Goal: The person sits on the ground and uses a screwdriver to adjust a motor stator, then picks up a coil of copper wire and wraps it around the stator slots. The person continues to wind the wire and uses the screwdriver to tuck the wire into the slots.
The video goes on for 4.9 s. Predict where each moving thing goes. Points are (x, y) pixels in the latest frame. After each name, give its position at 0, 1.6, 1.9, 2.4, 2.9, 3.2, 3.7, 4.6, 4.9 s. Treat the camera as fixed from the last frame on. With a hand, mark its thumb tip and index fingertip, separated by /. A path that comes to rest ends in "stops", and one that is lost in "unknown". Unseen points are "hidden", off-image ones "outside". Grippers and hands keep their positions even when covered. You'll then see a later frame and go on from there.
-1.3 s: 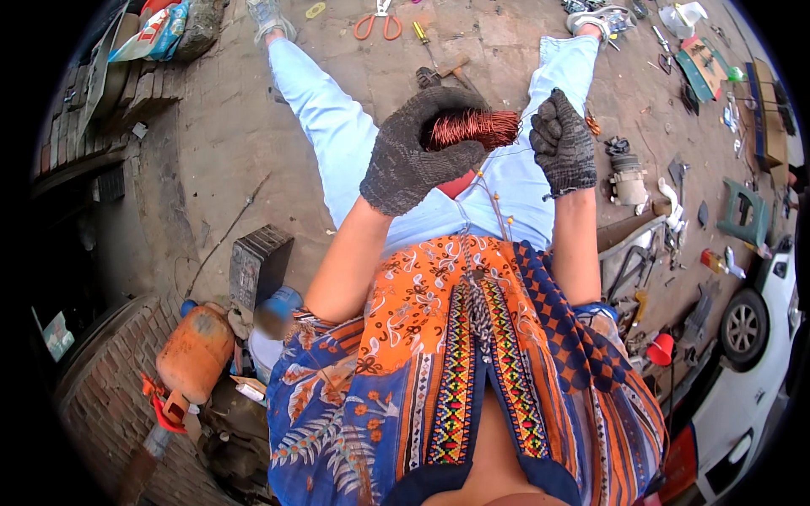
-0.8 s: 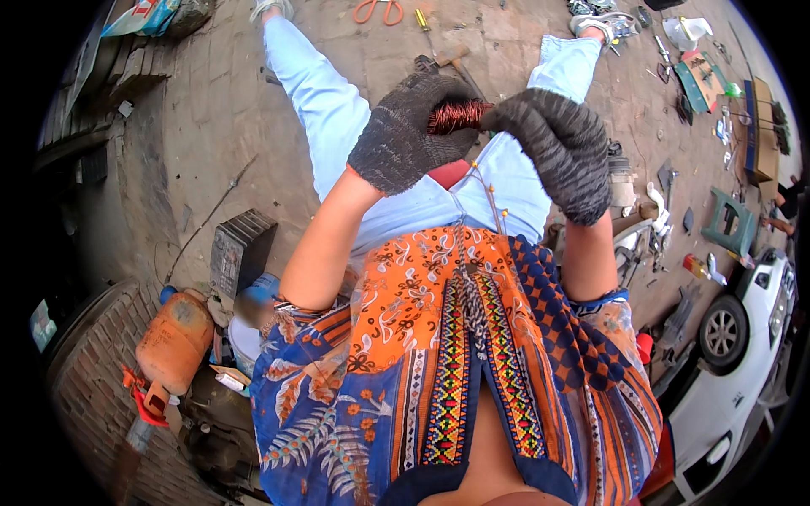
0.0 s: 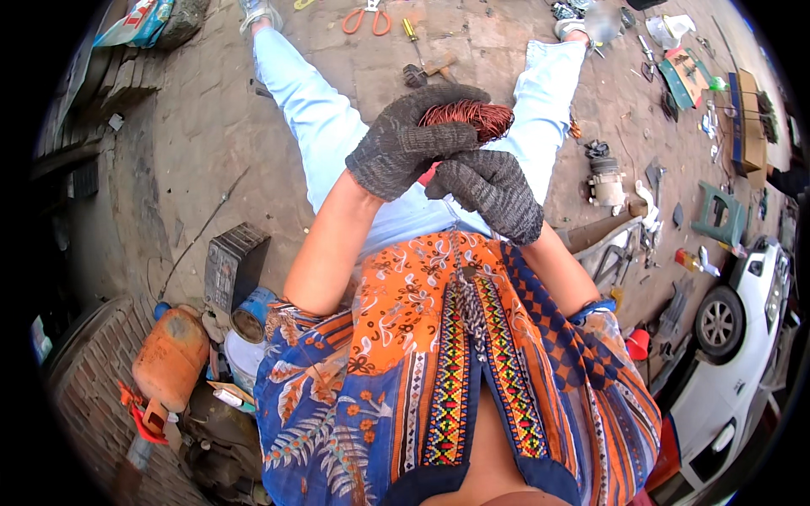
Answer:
copper wire bundle: (468, 120) (445, 183) (417, 137) (465, 169) (453, 137) (469, 159) (458, 149) (454, 145) (451, 173)
left hand: (466, 132)/(476, 97) (450, 199)/(439, 156) (430, 149)/(405, 123) (463, 180)/(459, 152) (435, 138)/(436, 122) (469, 165)/(464, 141) (456, 161)/(447, 140) (457, 160)/(450, 134) (461, 177)/(448, 158)
right hand: (447, 175)/(435, 186) (475, 126)/(468, 128) (459, 173)/(448, 162) (471, 133)/(463, 131) (455, 189)/(441, 197) (486, 125)/(471, 123) (464, 207)/(452, 204) (469, 186)/(458, 190) (486, 127)/(476, 126)

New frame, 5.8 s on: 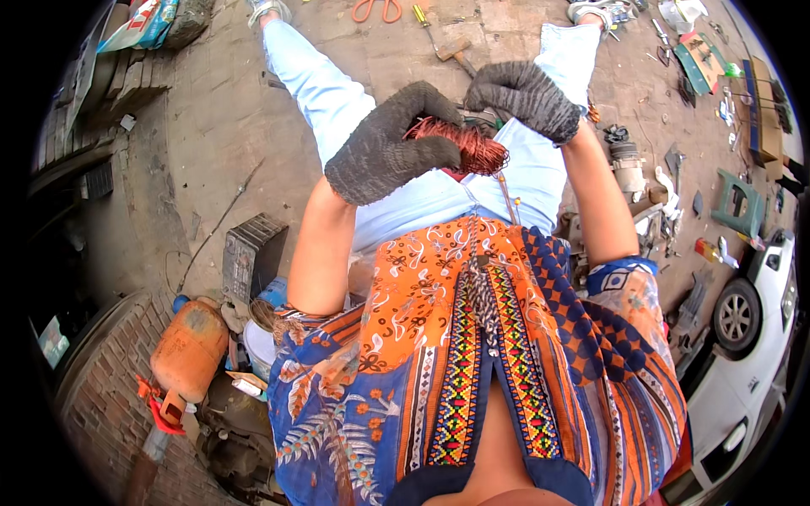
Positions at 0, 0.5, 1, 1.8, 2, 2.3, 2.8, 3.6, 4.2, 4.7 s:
copper wire bundle: (461, 145) (447, 113) (428, 153) (484, 98) (498, 131) (421, 127) (452, 76) (259, 107) (393, 99) (457, 180)
slotted metal motor rotor: (448, 96) (448, 96) hidden hidden hidden hidden (464, 152) (407, 120) (456, 128) (439, 134)
left hand: (448, 154)/(444, 120) (445, 117)/(421, 91) (440, 148)/(415, 130) (464, 74)/(466, 79) (480, 107)/(482, 103) (428, 117)/(405, 92) (438, 90)/(431, 60) (285, 83)/(354, 38) (357, 104)/(404, 52) (456, 174)/(448, 104)
right hand: (476, 99)/(466, 95) (456, 171)/(443, 157) (454, 110)/(445, 106) (473, 135)/(460, 129) (492, 117)/(482, 116) (486, 84)/(474, 82) (455, 132)/(448, 130) (403, 142)/(392, 115) (435, 159)/(456, 84) (494, 96)/(481, 102)

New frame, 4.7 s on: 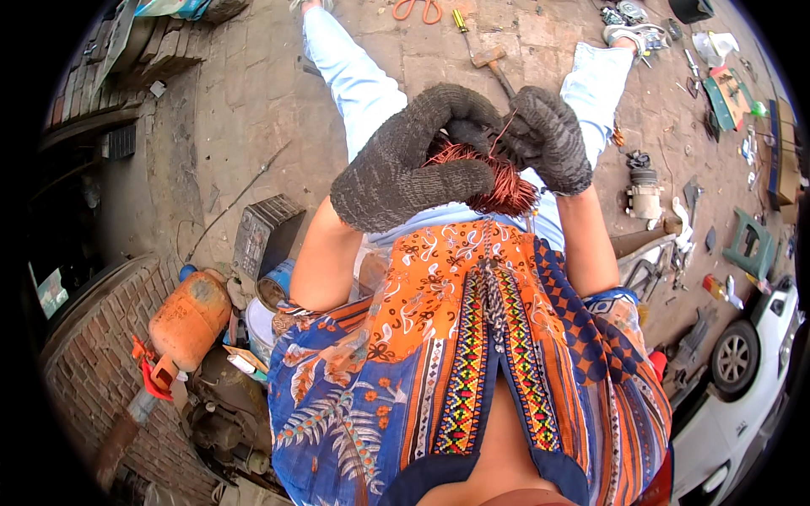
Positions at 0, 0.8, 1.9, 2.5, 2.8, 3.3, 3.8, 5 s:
copper wire bundle: (483, 180) (533, 102) (533, 103) (582, 94) (584, 81) (590, 109) (655, 151) (679, 134)
slotted metal motor rotor: (472, 134) (504, 147) (499, 140) (518, 117) (515, 127) (497, 124) (519, 165) (566, 151)
left hand: (484, 173)/(484, 107) (507, 80)/(503, 60) (484, 65)/(488, 38) (537, 151)/(519, 70) (535, 160)/(530, 86) (523, 163)/(497, 76) (517, 172)/(540, 132) (553, 177)/(554, 116)
right hand: (526, 106)/(513, 110) (530, 159)/(540, 125) (552, 101)/(521, 90) (621, 103)/(560, 76) (616, 86)/(569, 78) (632, 127)/(577, 100) (672, 189)/(607, 104) (715, 184)/(640, 93)

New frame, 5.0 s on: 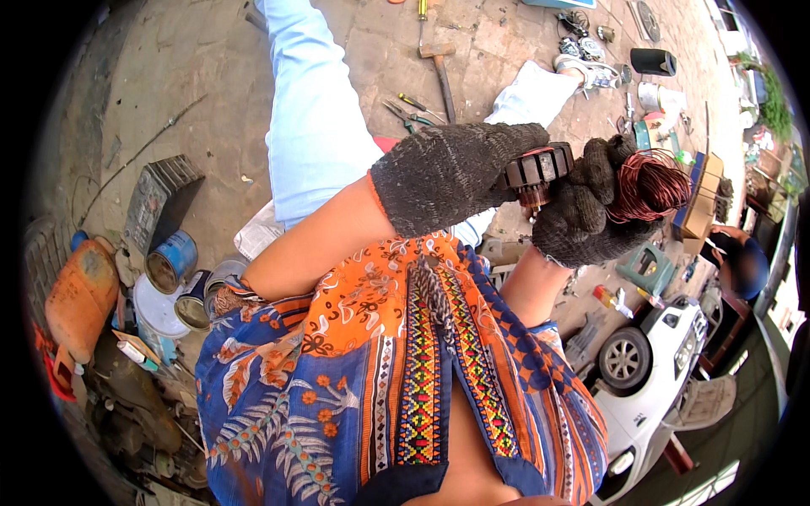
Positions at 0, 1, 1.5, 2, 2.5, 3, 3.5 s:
copper wire bundle: (648, 187) (662, 186) (650, 240) (651, 188) (649, 181) (506, 254) (392, 299)
slotted metal motor rotor: (537, 171) (532, 170) (516, 178) (511, 162) (518, 156) (512, 160) (481, 165)
left hand: (518, 192)/(534, 136) (512, 184)/(545, 132) (492, 199)/(522, 149) (496, 194)/(505, 135) (502, 182)/(519, 126) (494, 185)/(517, 131) (483, 194)/(505, 144)
right hand: (663, 230)/(632, 148) (673, 200)/(642, 139) (672, 216)/(637, 139) (667, 222)/(629, 138) (669, 223)/(628, 132) (596, 226)/(563, 168) (530, 196)/(501, 151)

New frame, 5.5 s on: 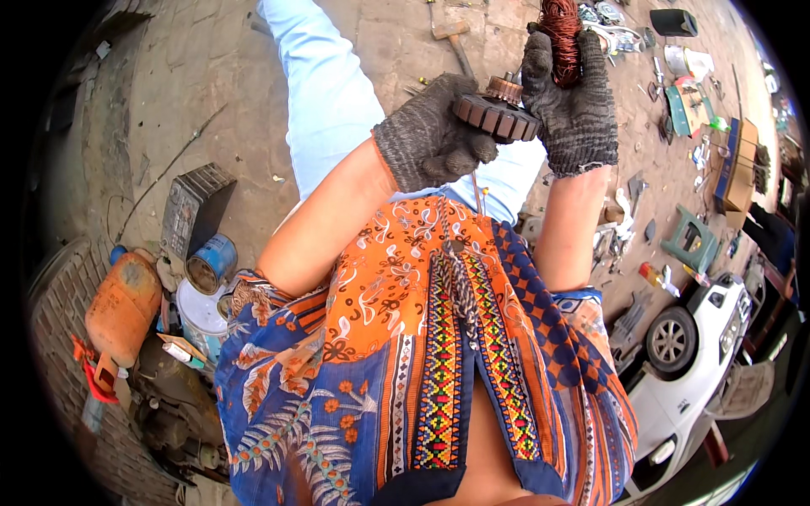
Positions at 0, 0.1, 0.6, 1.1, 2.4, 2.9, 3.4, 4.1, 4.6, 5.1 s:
copper wire bundle: (561, 35) (562, 35) (586, 43) (593, 43) (718, 113) (725, 104) (684, 82) (599, 55) (591, 60) (590, 78)
slotted metal motor rotor: (497, 114) (498, 114) (503, 120) (501, 121) (539, 101) (553, 87) (543, 110) (563, 140) (569, 132) (558, 184)
left hand: (474, 80)/(506, 120) (471, 74)/(504, 112) (481, 91)/(511, 121) (494, 112)/(506, 127) (529, 170)/(530, 37) (575, 164)/(551, 32) (575, 180)/(565, 90) (578, 212)/(557, 113) (545, 194)/(508, 129) (514, 179)/(507, 141)
right hand: (587, 43)/(561, 32) (587, 43)/(565, 31) (614, 58)/(581, 36) (629, 65)/(579, 34) (731, 153)/(685, 76) (739, 154)/(696, 70) (711, 127)/(668, 68) (534, 184)/(553, 142) (519, 203)/(526, 164) (518, 229)/(514, 193)

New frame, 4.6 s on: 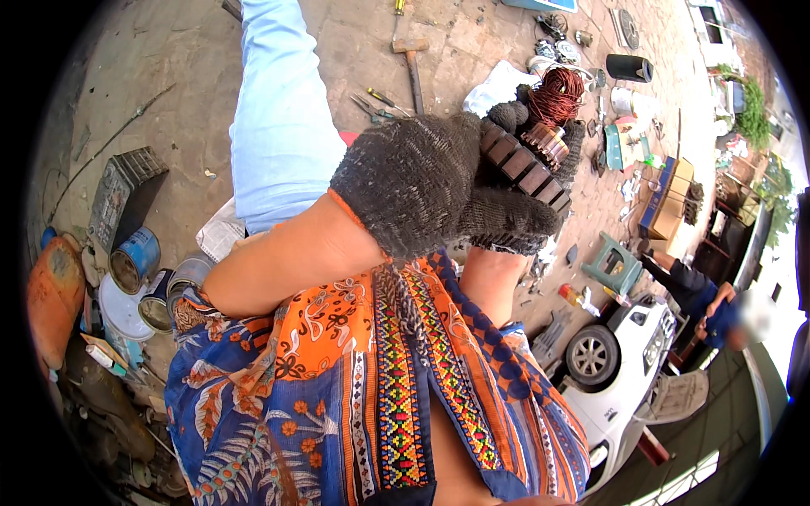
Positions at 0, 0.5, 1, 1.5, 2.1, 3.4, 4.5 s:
copper wire bundle: (554, 100) (548, 115) (500, 112) (498, 112) (487, 107) (517, 118) (417, 125)
slotted metal motor rotor: (528, 164) (511, 211) (497, 204) (482, 193) (478, 173) (426, 184) (324, 166)
left hand: (497, 219)/(469, 154) (469, 202)/(467, 165) (417, 232)/(448, 201) (398, 225)/(438, 193) (420, 180)/(435, 154) (425, 124)/(461, 112) (363, 133)/(394, 114)
right hand: (461, 225)/(474, 188) (456, 249)/(457, 215) (452, 225)/(457, 188) (471, 152)/(458, 124) (458, 121)/(433, 109) (539, 140)/(500, 113) (443, 119)/(404, 107)

